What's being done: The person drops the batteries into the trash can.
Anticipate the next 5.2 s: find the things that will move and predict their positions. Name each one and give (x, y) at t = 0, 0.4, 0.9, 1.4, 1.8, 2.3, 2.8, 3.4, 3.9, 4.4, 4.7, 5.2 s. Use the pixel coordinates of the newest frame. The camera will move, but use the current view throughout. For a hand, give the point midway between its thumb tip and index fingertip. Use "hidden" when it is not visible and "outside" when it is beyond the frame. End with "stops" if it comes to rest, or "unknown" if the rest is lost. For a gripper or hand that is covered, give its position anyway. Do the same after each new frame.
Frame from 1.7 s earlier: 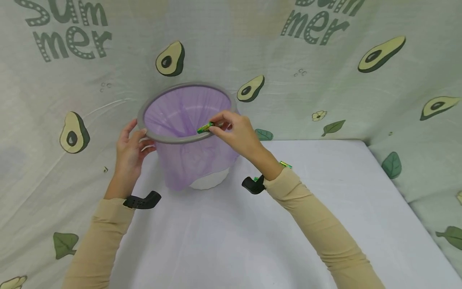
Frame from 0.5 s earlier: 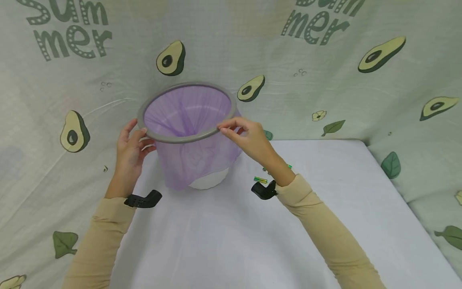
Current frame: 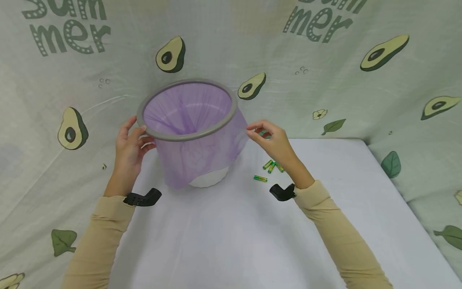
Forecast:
green and gold battery: hidden (286, 169) (286, 169) (286, 169) (286, 169) (287, 169) (286, 169) (287, 168) (286, 164) (279, 148) (273, 136) (254, 113)
right hand: (249, 131) (268, 138) (283, 148) (291, 160) (293, 169) (292, 174) (293, 175) (297, 172) (295, 163) (288, 147) (282, 135) (261, 107)

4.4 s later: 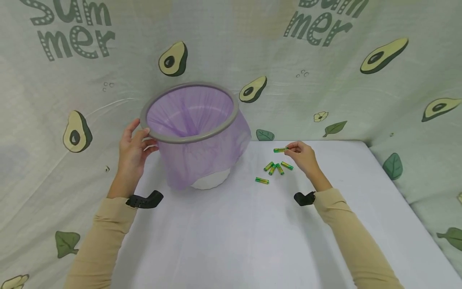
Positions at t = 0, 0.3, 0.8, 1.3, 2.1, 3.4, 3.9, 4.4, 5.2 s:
green and gold battery: (281, 150) (274, 138) (256, 115) (229, 99) (196, 94) hidden hidden hidden hidden
right hand: (289, 149) (283, 137) (263, 110) (230, 92) (196, 75) (265, 122) (266, 155) (267, 175) (267, 188)

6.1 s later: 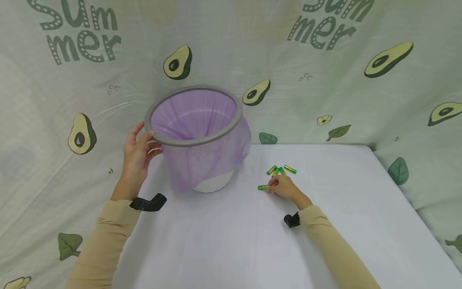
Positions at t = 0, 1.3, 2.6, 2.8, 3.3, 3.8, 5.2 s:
green and gold battery: (265, 188) (256, 131) (200, 106) hidden hidden hidden hidden
right hand: (271, 189) (264, 132) (207, 99) (206, 101) (222, 104) (249, 113) (296, 156)

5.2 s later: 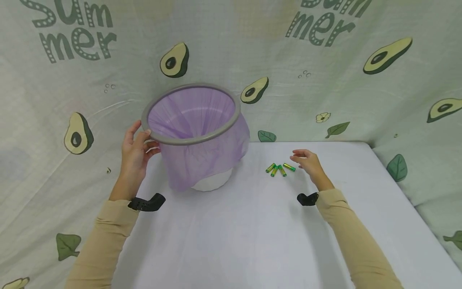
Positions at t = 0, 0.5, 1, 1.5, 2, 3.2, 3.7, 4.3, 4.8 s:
green and gold battery: (289, 167) (289, 167) (289, 167) (288, 169) (289, 169) (280, 163) (272, 145) (255, 117) (236, 110)
right hand: (294, 154) (300, 165) (297, 171) (295, 173) (295, 173) (288, 165) (279, 144) (263, 114) (242, 106)

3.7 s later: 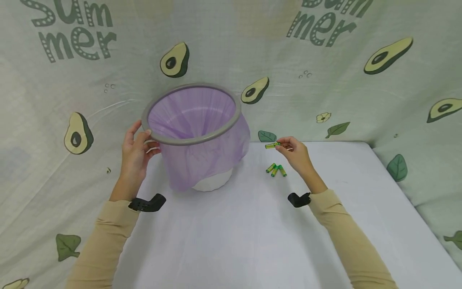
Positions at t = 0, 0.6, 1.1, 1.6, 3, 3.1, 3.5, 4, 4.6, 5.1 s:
green and gold battery: (273, 145) (256, 117) (237, 110) (229, 113) hidden hidden hidden hidden hidden hidden
right hand: (280, 144) (264, 115) (242, 106) (234, 114) (262, 134) (267, 139) (282, 158) (289, 172) (289, 177) (289, 176)

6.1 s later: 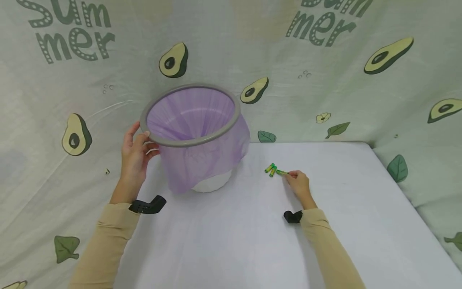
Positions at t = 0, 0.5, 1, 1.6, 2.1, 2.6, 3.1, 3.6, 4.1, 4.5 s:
green and gold battery: (282, 173) (278, 162) (260, 134) (237, 116) (220, 111) (218, 112) (217, 127) hidden hidden hidden
right hand: (291, 176) (286, 161) (269, 134) (245, 116) (228, 111) (223, 109) (223, 109) (223, 109) (243, 109) (271, 126)

